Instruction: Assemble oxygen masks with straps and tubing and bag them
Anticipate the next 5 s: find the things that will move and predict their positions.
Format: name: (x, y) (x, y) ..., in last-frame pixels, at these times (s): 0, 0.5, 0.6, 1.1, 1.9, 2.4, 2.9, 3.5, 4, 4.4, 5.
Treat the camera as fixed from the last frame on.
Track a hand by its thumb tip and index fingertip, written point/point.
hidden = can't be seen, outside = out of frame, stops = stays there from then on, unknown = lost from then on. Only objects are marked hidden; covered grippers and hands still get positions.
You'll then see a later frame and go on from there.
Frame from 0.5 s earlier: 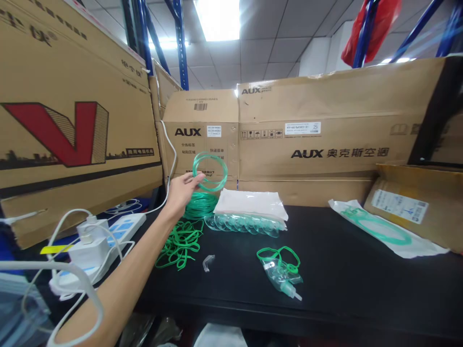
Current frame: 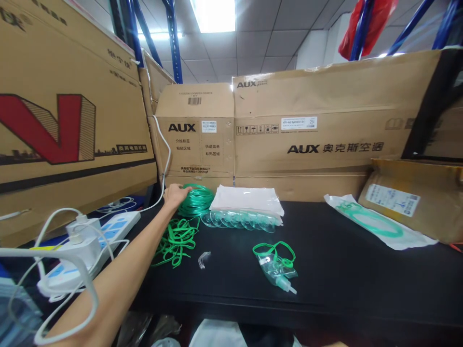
clear green oxygen mask: (275, 272) (275, 272) (275, 272) (279, 239) (274, 243) (292, 240) (319, 233) (292, 243) (342, 231) (303, 273) (319, 260)
green elastic strap: (276, 253) (276, 253) (276, 253) (261, 255) (259, 272) (274, 284) (270, 255) (277, 266) (274, 258) (271, 256) (264, 247)
left hand: (191, 183)/(187, 185) (246, 236)/(258, 222) (256, 263)/(273, 243) (273, 237)/(273, 239) (272, 235)/(279, 232) (295, 264)/(295, 240) (268, 240)/(270, 245) (280, 246)/(281, 253) (272, 241)/(269, 251) (270, 239)/(271, 249) (251, 233)/(250, 225)

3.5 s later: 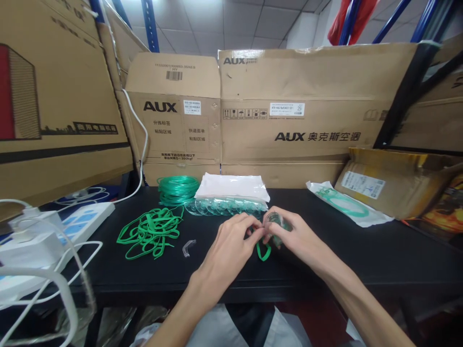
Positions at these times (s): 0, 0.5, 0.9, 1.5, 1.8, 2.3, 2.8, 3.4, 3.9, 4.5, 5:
clear green oxygen mask: (278, 227) (323, 213) (287, 253) (303, 241) (307, 240) (311, 224) (287, 235) (262, 238) (256, 221) (255, 226) (259, 221)
green elastic strap: (263, 249) (260, 242) (257, 240) (251, 232) (265, 241) (241, 219) (150, 213) hidden hidden hidden hidden
left hand: (266, 230)/(267, 236) (259, 225)/(255, 235) (257, 224)/(257, 233) (237, 220)/(236, 211) (277, 255)/(270, 216) (242, 222)/(240, 237) (158, 202)/(151, 206) (259, 226)/(260, 243) (251, 210)/(260, 221) (251, 223)/(261, 225) (252, 216)/(251, 214)
right hand: (268, 226)/(266, 230) (306, 204)/(305, 211) (268, 249)/(257, 249) (284, 232)/(268, 237) (296, 227)/(273, 230) (305, 204)/(279, 206) (278, 217)/(262, 218) (242, 242)/(242, 229) (254, 222)/(252, 209) (255, 222)/(251, 215) (258, 214)/(253, 207)

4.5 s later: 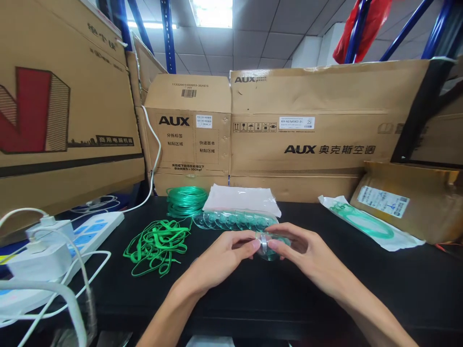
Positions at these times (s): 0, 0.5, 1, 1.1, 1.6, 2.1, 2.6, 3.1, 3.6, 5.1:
clear green oxygen mask: (270, 246) (274, 240) (268, 244) (269, 244) (272, 255) (270, 248) (272, 250) (270, 260) (271, 262) (266, 222)
left hand: (266, 242)/(276, 245) (266, 235)/(264, 232) (268, 236)/(271, 241) (268, 237)/(270, 241) (273, 252)/(279, 235) (268, 254)/(272, 236) (267, 256)/(268, 236) (245, 259)/(242, 254) (206, 273)/(210, 256) (257, 221)/(259, 215)
right hand: (270, 241)/(264, 233) (272, 233)/(266, 224) (269, 236)/(261, 226) (269, 237)/(261, 227) (269, 240)/(262, 237) (272, 257)/(266, 238) (273, 249)/(268, 238) (276, 263)/(270, 249) (276, 263)/(270, 248) (279, 225)/(270, 218)

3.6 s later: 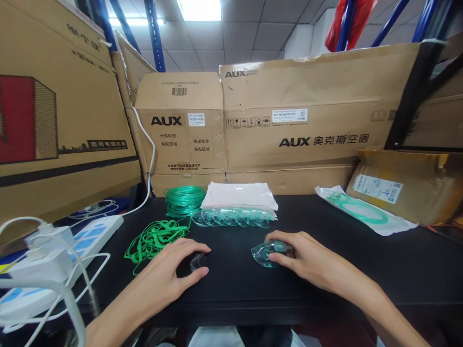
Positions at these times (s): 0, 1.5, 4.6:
clear green oxygen mask: (268, 254) (263, 216) hidden
white and clear packaging bag: (362, 211) (362, 211) (352, 218)
oxygen mask with green strap: (337, 200) (337, 200) (305, 214)
left hand: (206, 268)/(210, 252) (254, 215)/(256, 210) (292, 189)/(280, 192)
right hand: (273, 254)/(267, 241) (275, 218)/(267, 212) unknown

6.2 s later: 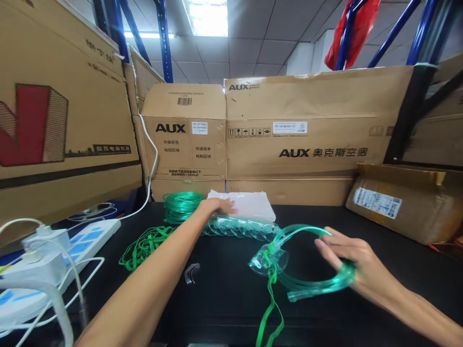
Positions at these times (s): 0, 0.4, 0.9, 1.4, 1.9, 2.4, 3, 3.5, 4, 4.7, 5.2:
coiled green tubing: (313, 260) (308, 270) (303, 272) (299, 278) (294, 281) (299, 270) (297, 272) (301, 279) (300, 287) stops
oxygen mask with green strap: (268, 260) (268, 257) (268, 256) (266, 257) (265, 261) (264, 262) (262, 259) (261, 262) (272, 276) (262, 277) (263, 277)
left hand: (235, 213)/(234, 207) (236, 210)/(235, 204) (274, 227)/(274, 223) (271, 264)/(271, 245) (273, 268)/(272, 249) (273, 268)/(274, 250) (272, 265)/(276, 250) (279, 277)/(275, 253) (284, 266)/(282, 280) (268, 262)/(270, 280) (264, 271)/(261, 286)
right hand: (316, 251)/(324, 267) (347, 281)/(308, 259) (336, 286)/(309, 264) (329, 279)/(315, 268) (323, 324)/(315, 312) (309, 291)/(304, 292) (304, 295)/(296, 284) (286, 254)/(275, 248) (278, 255)/(287, 268) (276, 267)/(273, 275) (275, 267)/(277, 281)

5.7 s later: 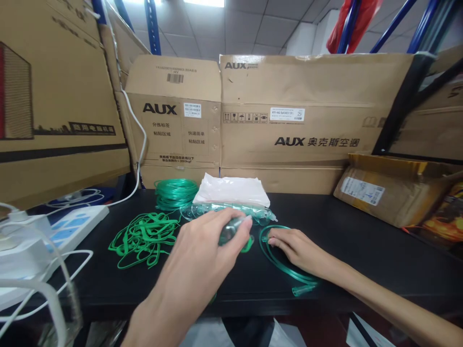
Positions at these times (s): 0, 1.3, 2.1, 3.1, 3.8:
coiled green tubing: (288, 258) (296, 252) (314, 228) (296, 201) (242, 189)
oxygen mask with green strap: (233, 229) (248, 254) stops
left hand: (246, 222)/(245, 226) (302, 287)/(301, 271) (294, 230)/(279, 194) (275, 200)/(272, 213) (230, 170)/(231, 178)
right hand: (269, 237)/(275, 249) (300, 239)/(307, 234) (308, 208)/(303, 196) (312, 204)/(305, 204) (273, 198)/(261, 200)

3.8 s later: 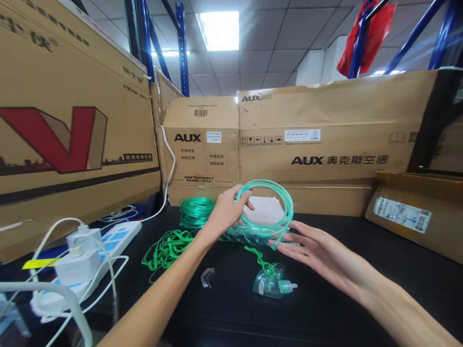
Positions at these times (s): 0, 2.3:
oxygen mask with green strap: (271, 281) (278, 267)
left hand: (251, 192)/(252, 200) (268, 270)/(265, 279)

